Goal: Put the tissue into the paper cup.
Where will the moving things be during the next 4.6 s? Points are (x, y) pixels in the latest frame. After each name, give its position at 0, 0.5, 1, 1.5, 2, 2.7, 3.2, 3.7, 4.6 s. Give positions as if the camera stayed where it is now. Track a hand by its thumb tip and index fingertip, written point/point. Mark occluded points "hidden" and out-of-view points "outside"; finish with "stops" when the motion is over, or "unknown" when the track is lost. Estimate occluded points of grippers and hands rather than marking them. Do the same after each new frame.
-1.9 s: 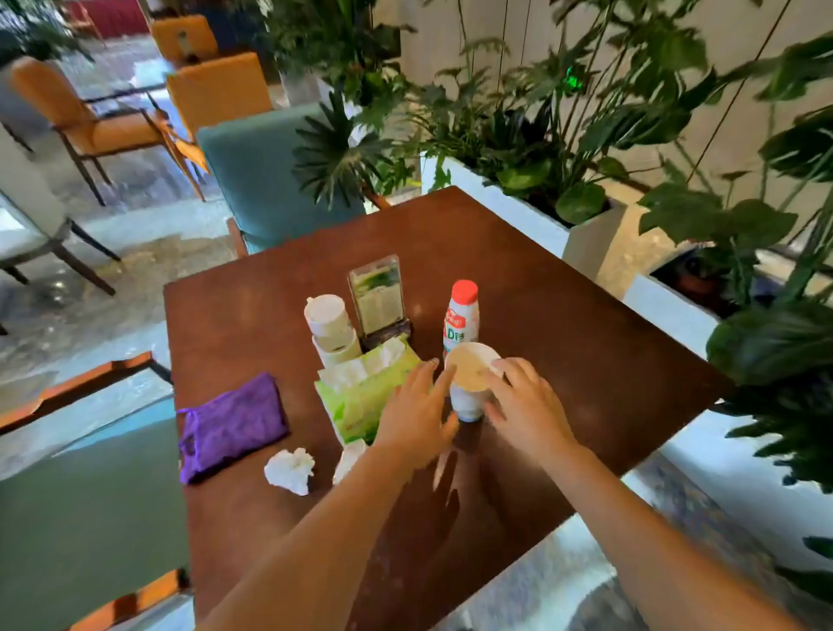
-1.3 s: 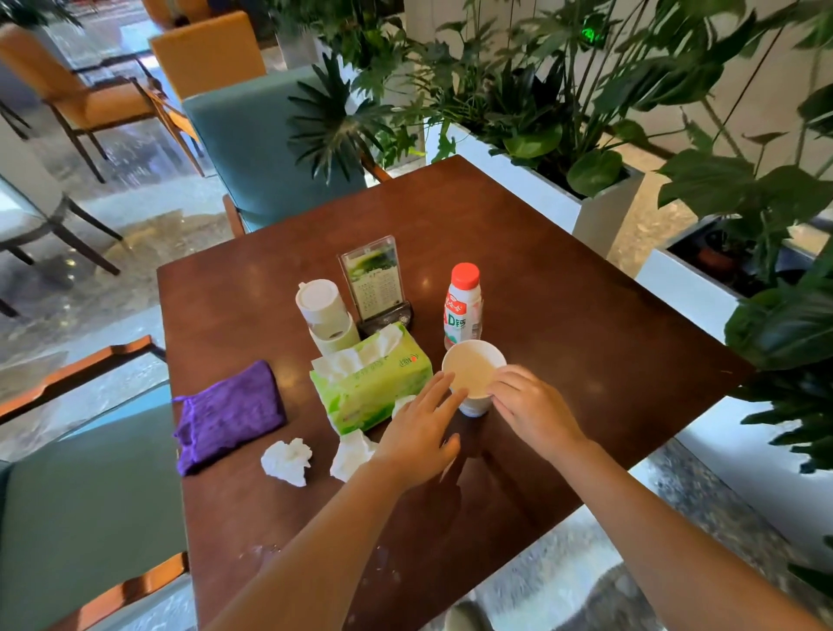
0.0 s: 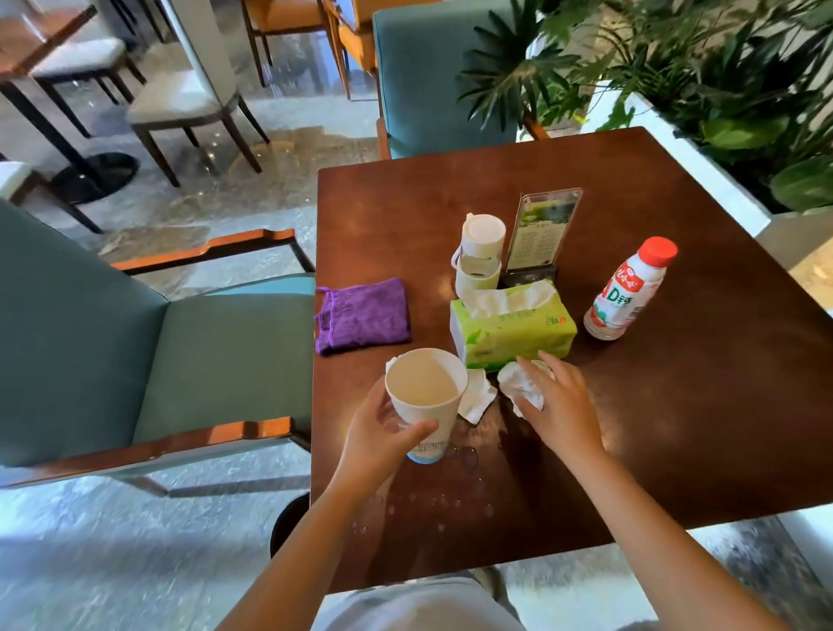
white paper cup: (426, 401) (406, 398) (388, 394) (386, 392) (367, 404) (356, 407) (337, 408) (313, 422) (325, 399)
crumpled white tissue: (519, 384) (522, 384) (397, 363) (385, 391) (374, 415) (364, 417) hidden hidden hidden
crumpled white tissue: (476, 396) (476, 396) (476, 396) (476, 396) (463, 396) (382, 366) (338, 399) (315, 422) hidden
crumpled white tissue: (391, 364) (391, 364) (391, 364) (391, 364) (391, 364) (391, 364) (391, 364) (398, 374) (329, 393)
left hand: (432, 427)/(410, 372) (417, 425)/(387, 371) (415, 422)/(385, 366) (405, 421)/(376, 368) (387, 437)/(349, 380) (377, 438)/(338, 383) (370, 432)/(337, 382) (337, 448)/(296, 400) (360, 422)/(326, 371)
right hand: (518, 396)/(517, 358) (532, 388)/(519, 377) (403, 391)/(403, 388) (384, 417)/(382, 412) (468, 401)/(463, 369) (394, 375)/(383, 353) (360, 421)/(343, 403) (411, 385)/(391, 357) (355, 398)/(335, 385)

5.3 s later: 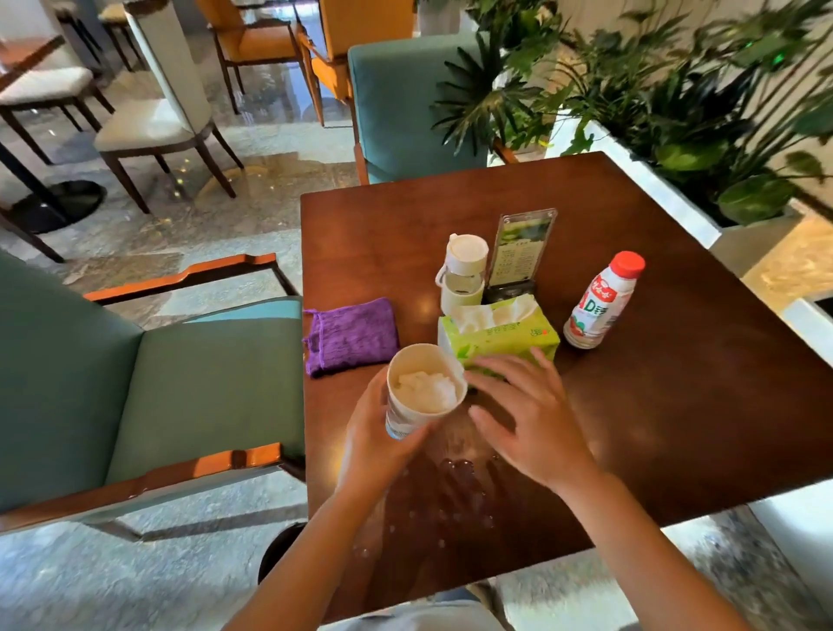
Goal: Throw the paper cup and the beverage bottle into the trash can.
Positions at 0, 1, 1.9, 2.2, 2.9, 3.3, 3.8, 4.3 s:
white paper cup: (423, 389) (480, 373) (158, 497) (70, 593) (262, 567) (291, 566) (275, 563) (275, 563)
crumpled white tissue: (426, 390) (488, 372) (148, 512) (72, 599) (264, 569) (294, 566) hidden hidden
red-capped beverage bottle: (603, 301) (599, 310) (233, 491) outside (287, 571) (310, 568) (288, 583) (288, 583)
left hand: (436, 422)/(410, 370) (498, 405)/(468, 349) (158, 561)/(114, 500) outside/(52, 585) (271, 582)/(254, 558) (297, 577)/(284, 560) (244, 575)/(243, 555) (109, 564)/(113, 540)
right hand: (471, 402)/(464, 376) (606, 291)/(613, 260) (208, 484)/(207, 430) (81, 608)/(92, 557) (289, 576)/(289, 557) (313, 570)/(311, 561) (263, 585)/(267, 567) (148, 557)/(160, 535)

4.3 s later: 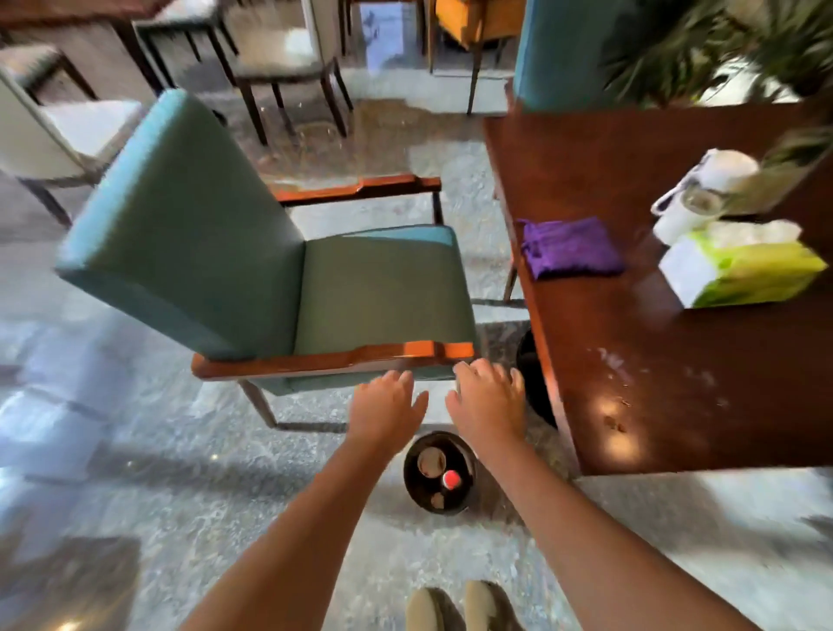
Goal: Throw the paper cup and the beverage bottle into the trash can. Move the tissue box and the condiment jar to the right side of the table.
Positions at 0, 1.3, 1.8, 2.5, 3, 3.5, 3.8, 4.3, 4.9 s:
green tissue box: (739, 264) (739, 264) (739, 261) outside outside outside outside outside outside
acrylic menu stand: (776, 172) (776, 172) (776, 172) (776, 172) (776, 172) (776, 172) (776, 172) (776, 172) (790, 191)
left hand: (429, 386)/(415, 373) (717, 286)/(687, 256) (721, 315)/(662, 273) (751, 307)/(694, 267) (743, 309)/(694, 270) (748, 307)/(696, 269) (751, 307)/(696, 269) (748, 306)/(696, 268) (753, 295)/(693, 266)
right hand: (460, 387)/(461, 374) (809, 283)/(823, 252) (759, 289)/(750, 247) outside outside outside outside outside outside

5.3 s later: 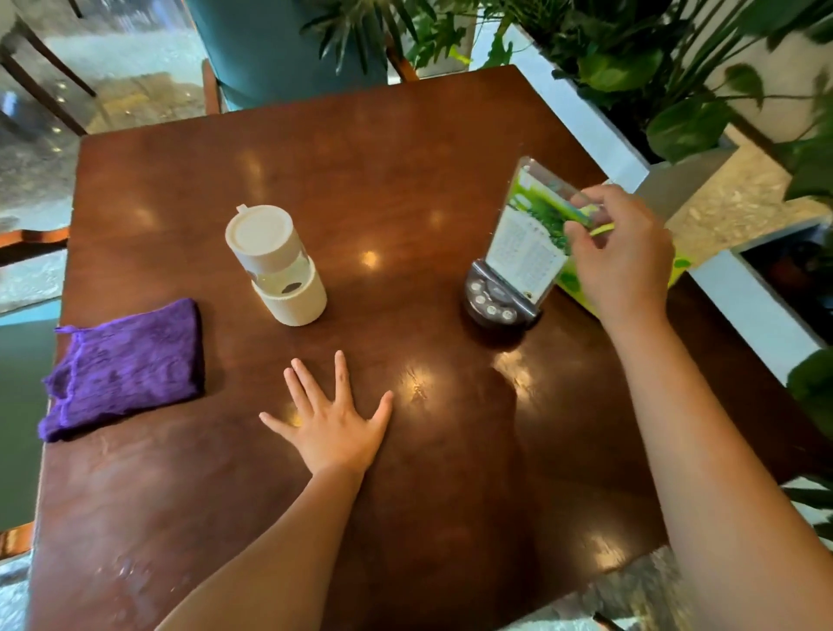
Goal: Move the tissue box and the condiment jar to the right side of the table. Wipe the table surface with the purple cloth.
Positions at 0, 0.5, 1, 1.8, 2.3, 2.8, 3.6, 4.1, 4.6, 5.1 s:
acrylic menu stand: (527, 250) (581, 263) (577, 274) stops
white-lidded condiment jar: (276, 265) (276, 265) (276, 265) (279, 266) (483, 300) (635, 357) (612, 360) stops
purple cloth: (124, 367) (124, 367) (124, 367) (124, 367) (124, 367) (124, 367) (124, 367) (124, 367) (146, 362) (149, 364)
left hand: (384, 390)/(333, 352) (386, 390)/(335, 352) (385, 389)/(333, 351) (383, 388)/(331, 351) (388, 390)/(336, 353) (389, 390)/(336, 355) (386, 390)/(332, 352) (338, 396)/(317, 370) (109, 377)/(93, 349) (124, 387)/(135, 375)
right hand: (572, 221)/(576, 200) (645, 253)/(647, 197) (540, 274)/(576, 208) (257, 268)/(247, 206) (479, 306)/(501, 243) (636, 350)/(679, 305) (606, 349)/(634, 305) (358, 379)/(350, 358) (165, 346)/(146, 311) (175, 361)/(172, 361)

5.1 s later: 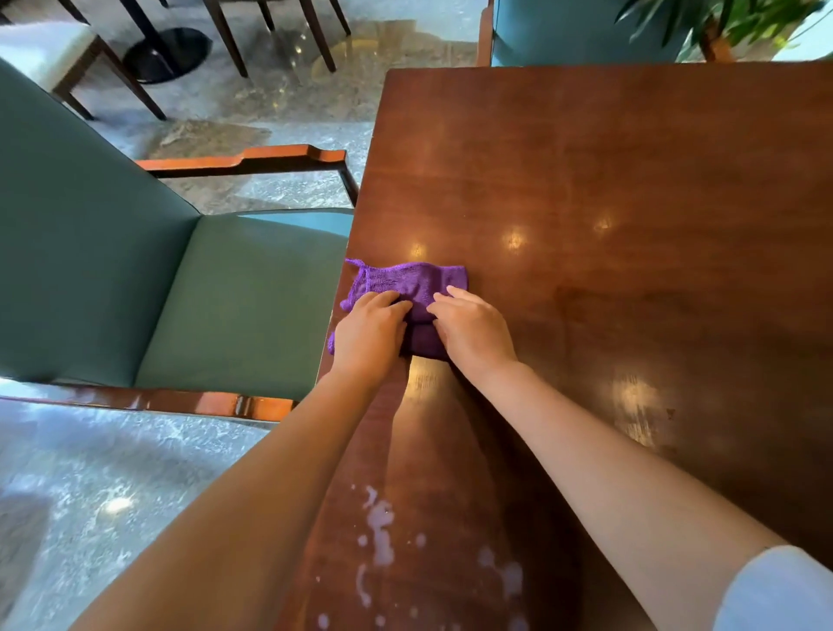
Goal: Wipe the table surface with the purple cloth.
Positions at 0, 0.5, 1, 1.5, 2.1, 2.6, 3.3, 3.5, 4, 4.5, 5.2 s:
purple cloth: (410, 307) (551, 363) (581, 464) (616, 386) (643, 603) (459, 609) (374, 530) (328, 579) outside (471, 455) (313, 609)
left hand: (395, 324)/(403, 314) (524, 359)/(535, 346) (548, 474)/(557, 448) (421, 420)/(425, 371) (410, 427)/(428, 376) (411, 421)/(427, 373) (388, 408)/(422, 374) (389, 408)/(421, 375) (392, 404)/(421, 372) (382, 390)/(408, 353) (384, 388)/(408, 351)
right hand: (446, 317)/(438, 314) (584, 375)/(573, 366) (606, 459)/(601, 415) (595, 398)/(601, 342) (579, 596)/(626, 538) (416, 601)/(457, 550) (318, 565)/(345, 495) (275, 628)/(292, 559) outside (421, 454)/(452, 411) outside/(271, 607)

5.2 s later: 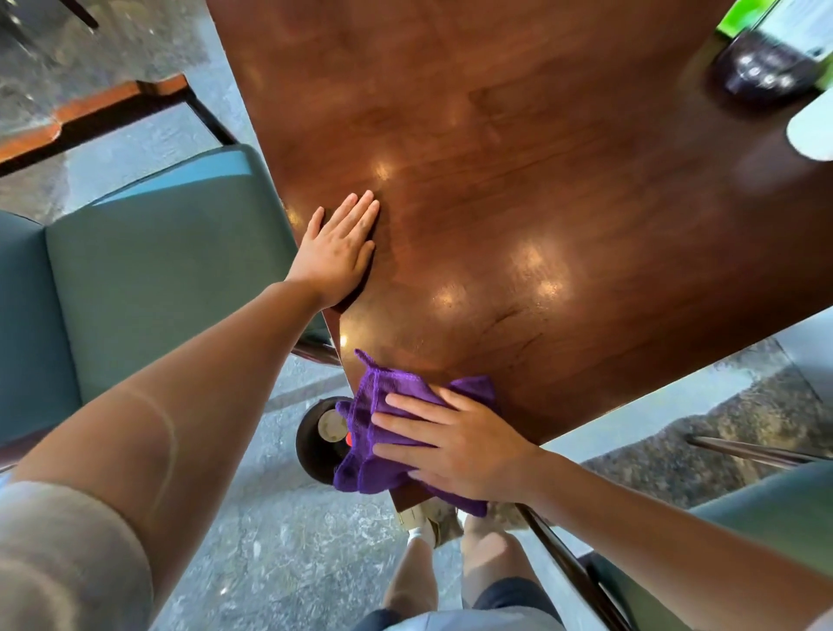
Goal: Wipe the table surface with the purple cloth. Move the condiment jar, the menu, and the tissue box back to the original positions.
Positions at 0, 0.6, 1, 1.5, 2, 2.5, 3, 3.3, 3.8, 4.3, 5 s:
purple cloth: (407, 433) (567, 276) (449, 354) (446, 355) (435, 389) (403, 286) (320, 51) (323, 115) stops
left hand: (369, 239)/(373, 200) (368, 241)/(372, 203) (371, 238)/(369, 195) (437, 400)/(443, 348) (411, 401)/(420, 373) (361, 269)/(366, 246) (272, 42)/(271, 30) (304, 112)/(302, 109) (321, 137)/(301, 101) (368, 89)/(352, 104) (732, 84)/(705, 62)
right hand: (406, 460)/(376, 438) (529, 295)/(531, 257) (421, 373)/(416, 323) (476, 408)/(477, 365) (470, 404)/(451, 384) (425, 258)/(407, 247) (320, 0)/(307, 12) (336, 77)/(325, 91) (340, 129)/(314, 84) (401, 87)/(395, 74) outside

